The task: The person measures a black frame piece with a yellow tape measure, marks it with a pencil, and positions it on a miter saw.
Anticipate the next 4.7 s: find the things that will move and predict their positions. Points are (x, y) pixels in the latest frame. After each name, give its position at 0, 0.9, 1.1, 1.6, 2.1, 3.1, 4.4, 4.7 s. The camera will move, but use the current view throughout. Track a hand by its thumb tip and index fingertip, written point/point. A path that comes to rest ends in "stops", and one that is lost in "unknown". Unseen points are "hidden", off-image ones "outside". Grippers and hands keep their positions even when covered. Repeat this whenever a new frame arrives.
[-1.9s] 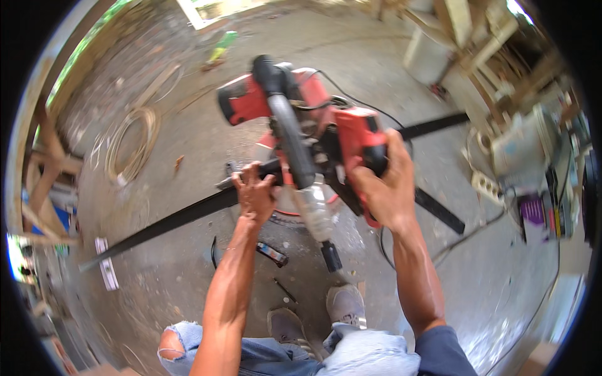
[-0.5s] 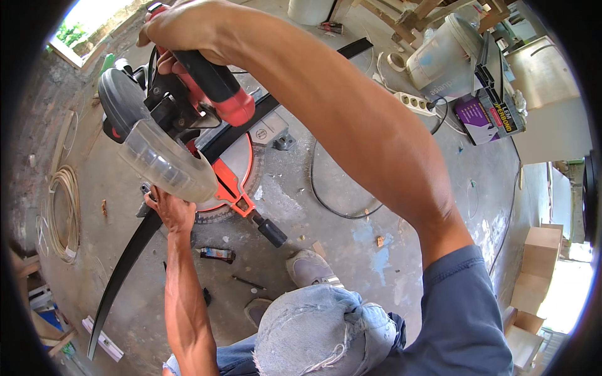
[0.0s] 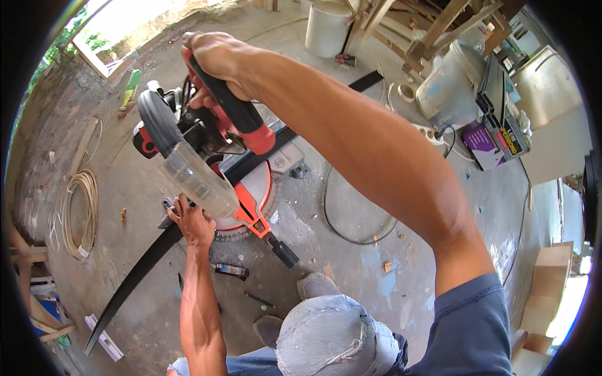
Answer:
red and black miter saw: (207, 150) (198, 164) (198, 163) (202, 160) (204, 165) (211, 160) (209, 158) (216, 162)
left hand: (204, 214)/(203, 204) (223, 205)/(216, 196) (226, 203)/(219, 196) (227, 200)/(220, 193) (226, 203)/(219, 195) (211, 217)/(198, 208) (207, 215)/(196, 206) (204, 216)/(194, 209)
right hand: (191, 44)/(191, 70) (232, 51)/(236, 101) (248, 56)/(245, 105) (262, 67)/(260, 113) (267, 75)/(262, 124) (225, 102)/(238, 142) (227, 116)/(244, 149) (227, 118)/(243, 152)

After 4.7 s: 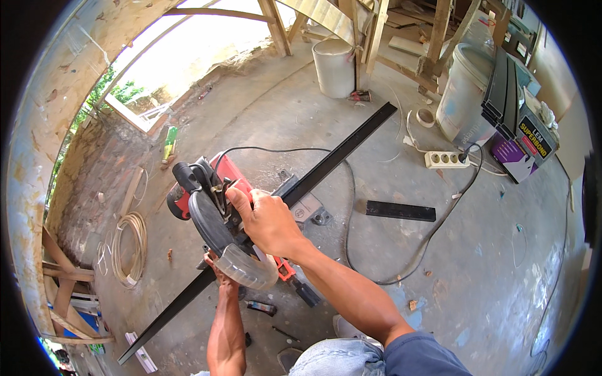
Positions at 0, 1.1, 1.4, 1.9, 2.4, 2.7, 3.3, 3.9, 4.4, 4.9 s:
right hand: (226, 190)/(252, 211) (228, 191)/(253, 210) (228, 191)/(252, 210) (228, 191)/(253, 210) (229, 194)/(252, 211) (231, 196)/(253, 212) (232, 195)/(254, 213) (236, 199)/(255, 215) (233, 190)/(256, 213) (228, 190)/(251, 212)

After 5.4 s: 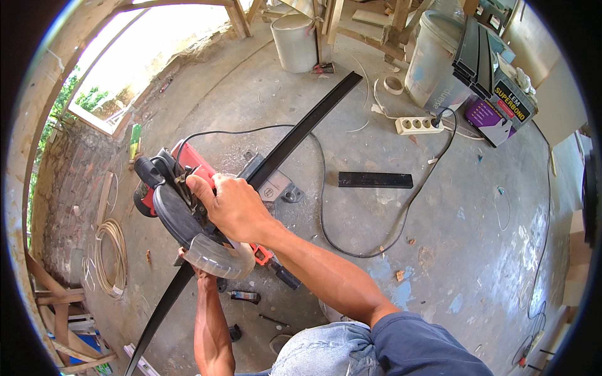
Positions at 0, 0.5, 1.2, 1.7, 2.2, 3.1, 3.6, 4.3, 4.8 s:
right hand: (189, 179)/(216, 197) (192, 178)/(222, 195) (193, 178)/(223, 197) (193, 179)/(224, 197) (195, 179)/(224, 198) (195, 180)/(224, 198) (197, 181)/(222, 197) (209, 191)/(227, 198) (204, 187)/(228, 200)

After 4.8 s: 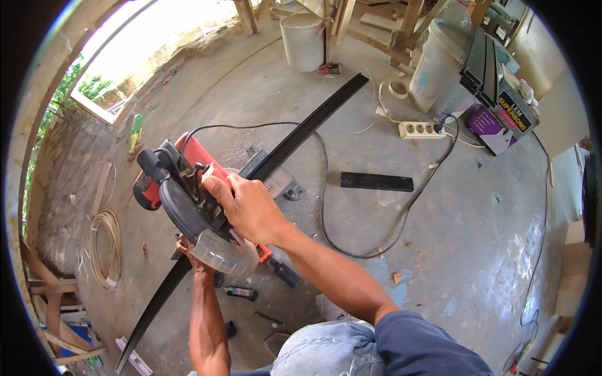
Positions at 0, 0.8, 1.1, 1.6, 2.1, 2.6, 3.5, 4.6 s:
right hand: (207, 180)/(229, 196) (213, 186)/(233, 199) (220, 193)/(236, 201) (209, 177)/(231, 192) (203, 178)/(225, 194) (209, 179)/(229, 193) stops

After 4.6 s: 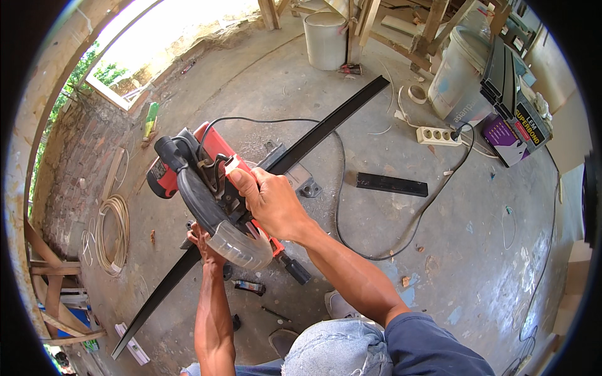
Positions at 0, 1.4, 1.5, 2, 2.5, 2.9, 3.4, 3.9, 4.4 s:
red and black miter saw: (218, 198) (217, 200) (217, 200) (219, 201) (216, 193) (203, 177) stops
shorter black frame piece: hidden hidden hidden (326, 134) (326, 134) (326, 134) (326, 134) (315, 142) (355, 158)
left hand: (227, 234)/(219, 233) (227, 237)/(219, 227) (228, 237)/(220, 227) (227, 234)/(218, 227) (227, 236)/(219, 229) (224, 232)/(218, 224) (227, 233)/(220, 223) (219, 247)/(213, 232) (220, 251)/(217, 235)
right hand: (232, 173)/(250, 192) (241, 184)/(255, 188) (241, 187)/(257, 201) (249, 193)/(263, 205) (228, 165)/(245, 184) (160, 102)/(183, 117) (278, 102)/(278, 102) (310, 143)/(312, 150) (357, 163)/(354, 158)

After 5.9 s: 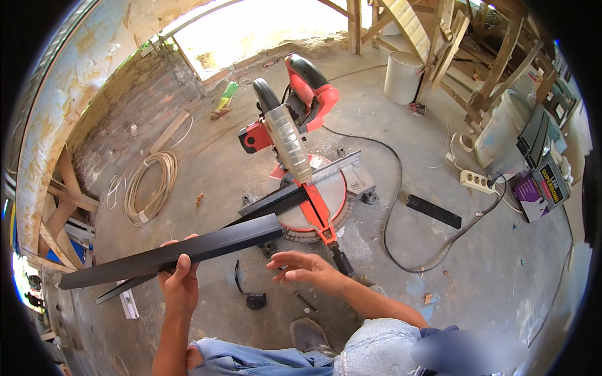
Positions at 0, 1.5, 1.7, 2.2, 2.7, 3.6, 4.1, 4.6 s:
red and black miter saw: (301, 158) (303, 166) (288, 163) stops
shorter black frame piece: (179, 253) (165, 260) (148, 267) (113, 279) (116, 276) (189, 225) (165, 224) (177, 214)
tape measure with black case and yellow blade: (256, 301) (256, 301) (256, 301) (256, 301) (279, 293) (284, 256) (350, 272) (252, 247)
left hand: (183, 258)/(175, 240) (184, 267)/(171, 240) (163, 270)/(142, 242) (130, 274)/(115, 254) (140, 271)/(127, 252) (243, 236)/(238, 240) (191, 219)/(214, 225) (200, 222)/(231, 225)
right hand: (288, 275)/(272, 258) (332, 242)/(334, 240) (348, 220)/(350, 220) (269, 319)/(264, 310) (274, 299)/(275, 285) (284, 265)/(282, 236) (347, 274)/(343, 265) (241, 239)/(236, 233)

